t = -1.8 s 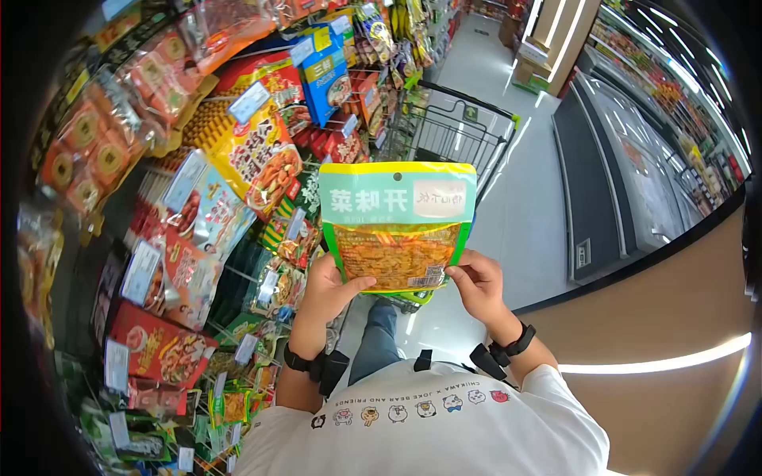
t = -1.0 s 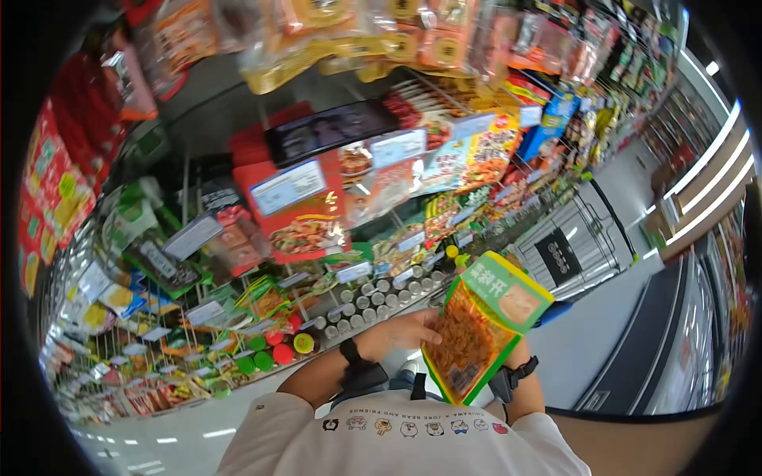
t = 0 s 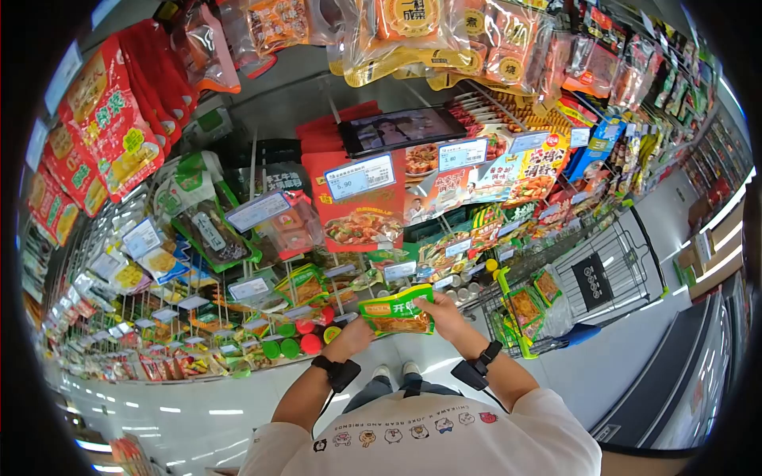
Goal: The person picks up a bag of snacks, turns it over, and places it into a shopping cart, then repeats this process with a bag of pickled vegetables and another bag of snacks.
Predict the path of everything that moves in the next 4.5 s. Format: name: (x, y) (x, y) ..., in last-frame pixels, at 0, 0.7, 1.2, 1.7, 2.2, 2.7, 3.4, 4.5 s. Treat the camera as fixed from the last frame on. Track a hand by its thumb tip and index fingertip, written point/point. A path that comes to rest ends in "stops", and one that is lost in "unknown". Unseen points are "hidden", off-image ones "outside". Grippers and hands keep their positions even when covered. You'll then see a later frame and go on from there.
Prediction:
green and yellow snack bag: (396, 312) (339, 313) (297, 298) (293, 293) (292, 291) (289, 284) (303, 282) (303, 278)
left hand: (373, 308)/(388, 309) (291, 326)/(295, 325) (279, 309)/(287, 309) (282, 308)/(287, 307) (279, 305)/(285, 305) (285, 312)/(289, 306) (291, 306)/(294, 305) (294, 301)/(295, 300)
right hand: (417, 301)/(412, 298) (352, 306)/(355, 304) (318, 299)/(317, 292) (312, 299)/(315, 295) (313, 299)/(316, 297) (312, 300)/(313, 296) stops

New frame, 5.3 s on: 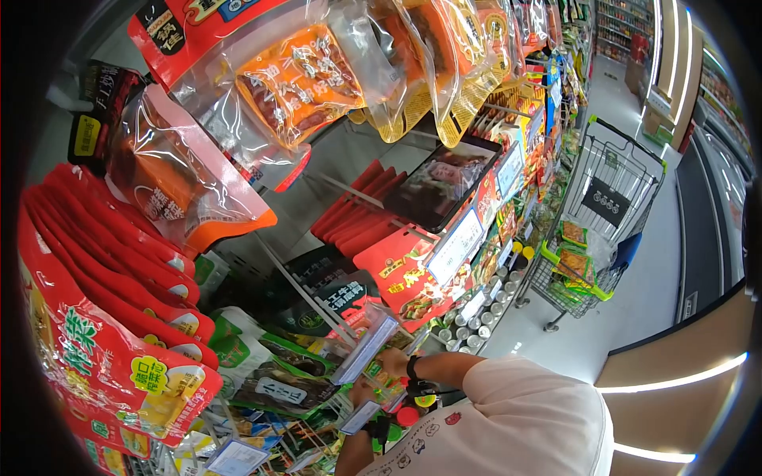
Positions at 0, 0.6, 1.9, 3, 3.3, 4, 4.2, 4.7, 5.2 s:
green and yellow snack bag: (381, 381) (380, 379) (389, 362) stops
shopping cart: (595, 223) (595, 223) (595, 223) (597, 214) (599, 222) (598, 226) (601, 224) (610, 231) (610, 215)
left hand: (362, 381)/(361, 376) (362, 391)/(354, 381) (512, 320)/(510, 314) (559, 275)/(558, 275) (570, 259)/(569, 259) (600, 211)/(599, 214) (605, 197)/(604, 199) (670, 172)/(670, 179) (681, 142)/(682, 148)
right hand: (378, 364)/(379, 361) (385, 365)/(377, 351) (501, 349)/(491, 347) (582, 284)/(580, 279) (581, 298)/(581, 292) (582, 308)/(580, 301) (584, 308)/(581, 302) (591, 303)/(585, 299) (609, 283)/(603, 278)

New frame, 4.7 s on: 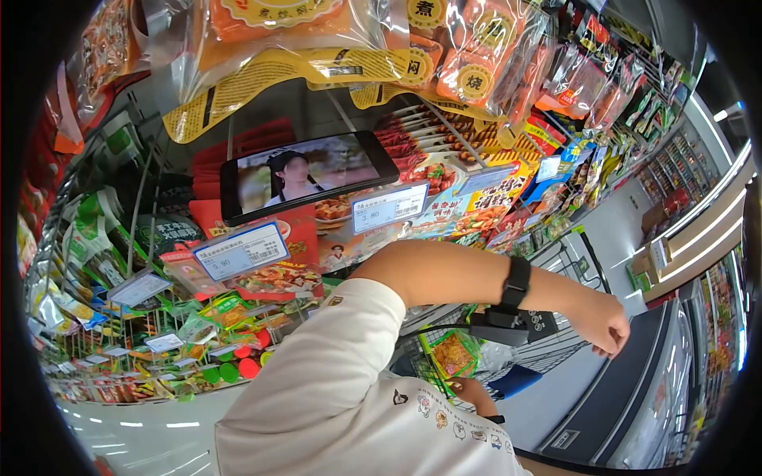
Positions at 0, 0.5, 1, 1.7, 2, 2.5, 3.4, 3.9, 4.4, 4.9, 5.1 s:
green and yellow snack bag: (454, 355) (454, 355) (454, 355) (455, 354) (458, 355) (500, 325) (406, 347) (442, 359) (425, 360) (437, 360) (435, 367)
left hand: (611, 351)/(606, 356) (653, 329)/(648, 334) (531, 303)/(526, 303) (462, 338)/(453, 335) (464, 340)/(454, 332) (489, 321)/(490, 314) (414, 356)/(431, 319) (403, 326)/(414, 308) (387, 317)/(402, 310) (402, 331)/(407, 295) (411, 342)/(409, 297)
right hand: (452, 388)/(450, 379) (478, 386)/(475, 377) (516, 345)/(514, 338) (473, 356)/(475, 363) (474, 357)/(472, 361) (516, 338)/(519, 335) (400, 381)/(428, 327) (461, 401)/(424, 337) (439, 406)/(407, 341) (438, 405)/(417, 340) (436, 386)/(433, 328)

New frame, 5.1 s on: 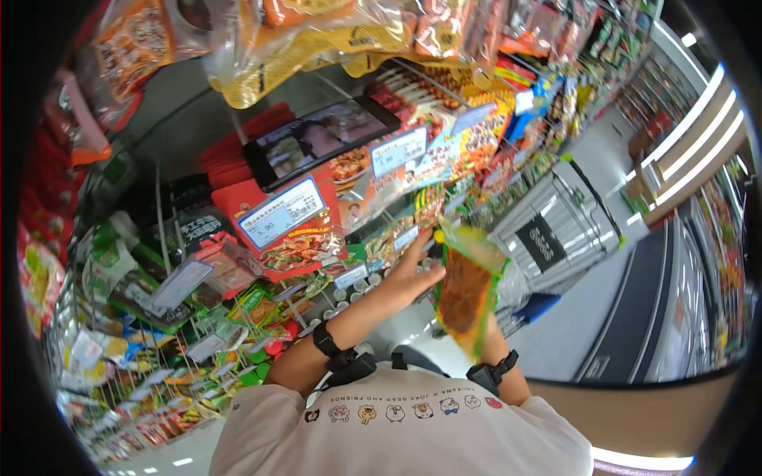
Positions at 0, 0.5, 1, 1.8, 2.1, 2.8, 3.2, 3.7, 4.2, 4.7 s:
green and yellow snack bag: (468, 286) (401, 312) (305, 338) (250, 351) (251, 350) (252, 344) (232, 328) (232, 322) stops
left hand: (441, 270)/(428, 233) (373, 305)/(387, 303) (277, 368)/(283, 366) (247, 350)/(249, 347) (248, 343)/(248, 342) (250, 346)/(251, 340) (247, 343)/(249, 341) (246, 342)/(248, 341) (245, 336)/(246, 327) (228, 332)/(232, 321)
right hand: (473, 304)/(456, 257) (418, 308)/(416, 298) (325, 332)/(320, 319) (278, 335)/(274, 328) (277, 333)/(273, 327) (273, 329)/(272, 327) (262, 325)/(264, 322) (265, 322)/(267, 319) (254, 308)/(254, 308) (253, 310)/(248, 306)

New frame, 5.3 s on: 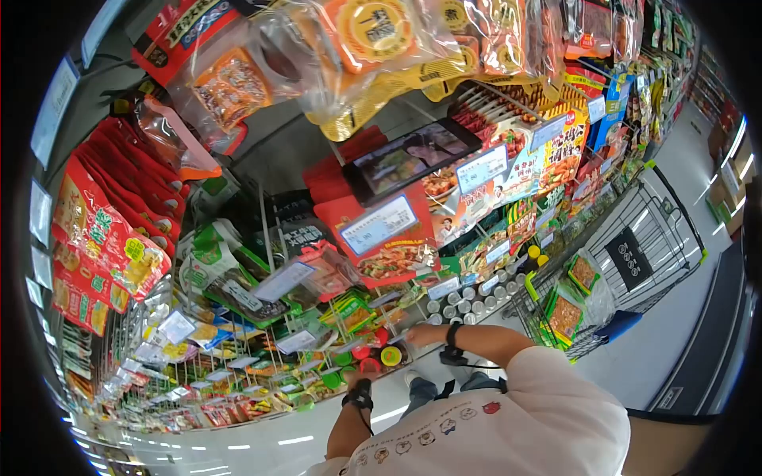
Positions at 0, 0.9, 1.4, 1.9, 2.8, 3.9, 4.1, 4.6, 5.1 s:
shopping cart: (611, 268) (612, 268) (610, 270) (608, 270) (624, 259) stops
left hand: (344, 366)/(358, 363) (475, 306)/(475, 310) (489, 298)/(490, 303) (535, 289)/(532, 294) (576, 283)/(569, 278) (565, 291)/(559, 290) (569, 292)/(562, 290) (573, 274)/(565, 286) (566, 266)/(580, 279)
right hand: (410, 344)/(410, 343) (544, 324)/(546, 322) (542, 332)/(543, 329) (535, 341)/(538, 337) (588, 298)/(585, 299) (578, 312)/(577, 312) (579, 319)/(577, 317) (599, 300)/(602, 298) (621, 308)/(621, 309)

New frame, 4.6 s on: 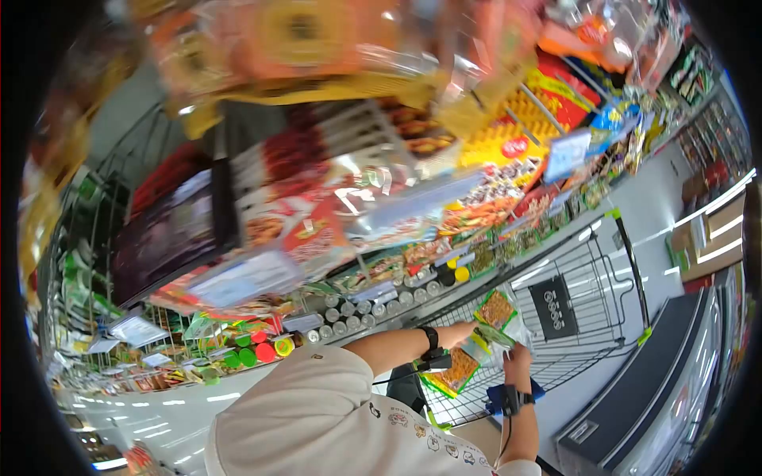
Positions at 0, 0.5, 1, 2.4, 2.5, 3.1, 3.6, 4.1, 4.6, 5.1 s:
clear bag of green pickled vegetables: (493, 337) (451, 390) (407, 403) (351, 369) (341, 376) (348, 377) (368, 377) (433, 390) (459, 386) (420, 411)
left hand: (479, 323)/(469, 328) (432, 369)/(451, 384) (362, 413)/(390, 389) unknown
right hand: (506, 353)/(510, 351) (476, 459)/(477, 457) (429, 429)/(437, 409) (401, 372)/(388, 380) (402, 373)/(389, 381) (410, 378)/(393, 381) (441, 384)/(412, 359) (408, 349)/(383, 332) (519, 370)/(493, 361) (449, 412)/(464, 396)

